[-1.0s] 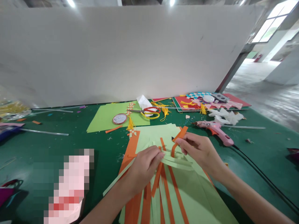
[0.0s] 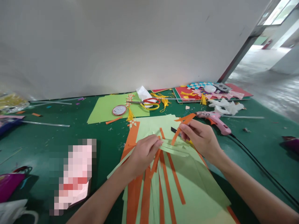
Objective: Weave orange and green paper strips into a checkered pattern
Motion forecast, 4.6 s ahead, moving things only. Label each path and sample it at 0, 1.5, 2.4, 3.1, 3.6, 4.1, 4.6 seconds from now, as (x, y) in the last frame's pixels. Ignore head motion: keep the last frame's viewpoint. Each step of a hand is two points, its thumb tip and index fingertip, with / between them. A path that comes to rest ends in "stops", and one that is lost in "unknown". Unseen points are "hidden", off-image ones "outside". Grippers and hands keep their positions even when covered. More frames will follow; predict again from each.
left hand: (161, 140)/(155, 151) (162, 145)/(161, 151) (163, 144)/(161, 149) (161, 140)/(158, 148) (159, 138)/(157, 147) (160, 141)/(159, 149) (161, 141)/(158, 151)
right hand: (181, 125)/(186, 138) (174, 128)/(187, 142) (175, 130)/(187, 141) (168, 139)/(175, 143) (166, 141)/(173, 145) (174, 133)/(168, 130) (174, 133)/(169, 133)

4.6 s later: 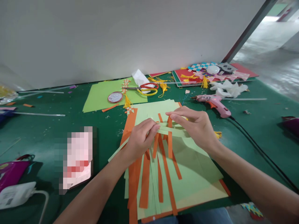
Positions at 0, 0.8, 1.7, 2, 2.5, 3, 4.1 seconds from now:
woven orange and green paper strips: (163, 128) (163, 128) (163, 128) (162, 127) (154, 124) (157, 125) (161, 125)
left hand: (158, 125)/(155, 135) (159, 127)/(154, 138) (160, 128)/(155, 138) (160, 128)/(155, 138) (151, 119)/(146, 132) (153, 121)/(146, 133) (159, 128)/(154, 137)
right hand: (171, 116)/(166, 116) (169, 120)/(167, 120) (167, 122)/(165, 122) (166, 124)/(163, 125) (171, 118)/(170, 120) (161, 130)/(162, 134) (166, 123)/(162, 120)

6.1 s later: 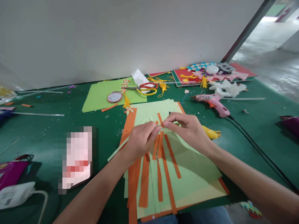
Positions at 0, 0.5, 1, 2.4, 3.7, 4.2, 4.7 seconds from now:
left hand: (159, 127)/(151, 138) (159, 127)/(152, 137) (157, 126)/(151, 137) (157, 126)/(152, 136) (164, 129)/(161, 138) (161, 121)/(157, 130) (155, 117)/(152, 126)
right hand: (164, 123)/(166, 129) (164, 123)/(162, 125) (163, 125)/(157, 123) (161, 130)/(163, 133) (167, 121)/(166, 121) (169, 119)/(169, 120) (164, 127)/(169, 136)

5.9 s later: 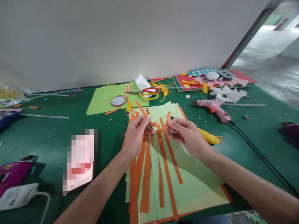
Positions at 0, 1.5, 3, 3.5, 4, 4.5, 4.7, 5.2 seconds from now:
left hand: (151, 117)/(149, 127) (155, 121)/(152, 130) (155, 119)/(153, 129) stops
right hand: (168, 121)/(170, 131) (167, 123)/(171, 132) (170, 119)/(175, 130) (171, 119)/(174, 128) (172, 118)/(176, 127) (172, 116)/(176, 125) (174, 115)/(177, 125) (171, 117)/(173, 127)

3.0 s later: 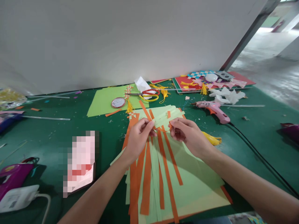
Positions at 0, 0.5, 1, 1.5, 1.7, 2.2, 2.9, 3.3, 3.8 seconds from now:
woven orange and green paper strips: (157, 126) (157, 126) (158, 126) (158, 125) (159, 125) (159, 126) (160, 126) (161, 127) (162, 130)
left hand: (155, 121)/(153, 130) (156, 122)/(152, 132) (156, 122)/(153, 132) (156, 122)/(153, 131) (156, 122)/(153, 131) (156, 123)/(154, 132) (157, 124)/(154, 132) (159, 125)/(155, 134) (163, 130)/(158, 138)
right hand: (170, 121)/(175, 131) (170, 121)/(174, 130) (172, 119)/(176, 128) (172, 118)/(176, 126) (173, 117)/(176, 126) (171, 119)/(173, 129) (169, 123)/(170, 128) (171, 123)/(172, 130) (169, 129)/(170, 130)

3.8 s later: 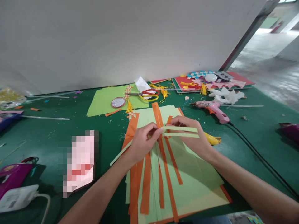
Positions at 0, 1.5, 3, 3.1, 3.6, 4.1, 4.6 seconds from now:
left hand: (163, 129)/(158, 137) (165, 132)/(160, 141) (168, 135)/(163, 142) (167, 134)/(162, 142) (168, 133)/(162, 143) (166, 131)/(163, 143) (167, 135)/(165, 146)
right hand: (169, 129)/(170, 130) (169, 128)/(178, 137) (167, 130)/(169, 137) (167, 129)/(170, 137) (167, 133)/(169, 136) (165, 128)/(172, 133) (165, 127)/(171, 133)

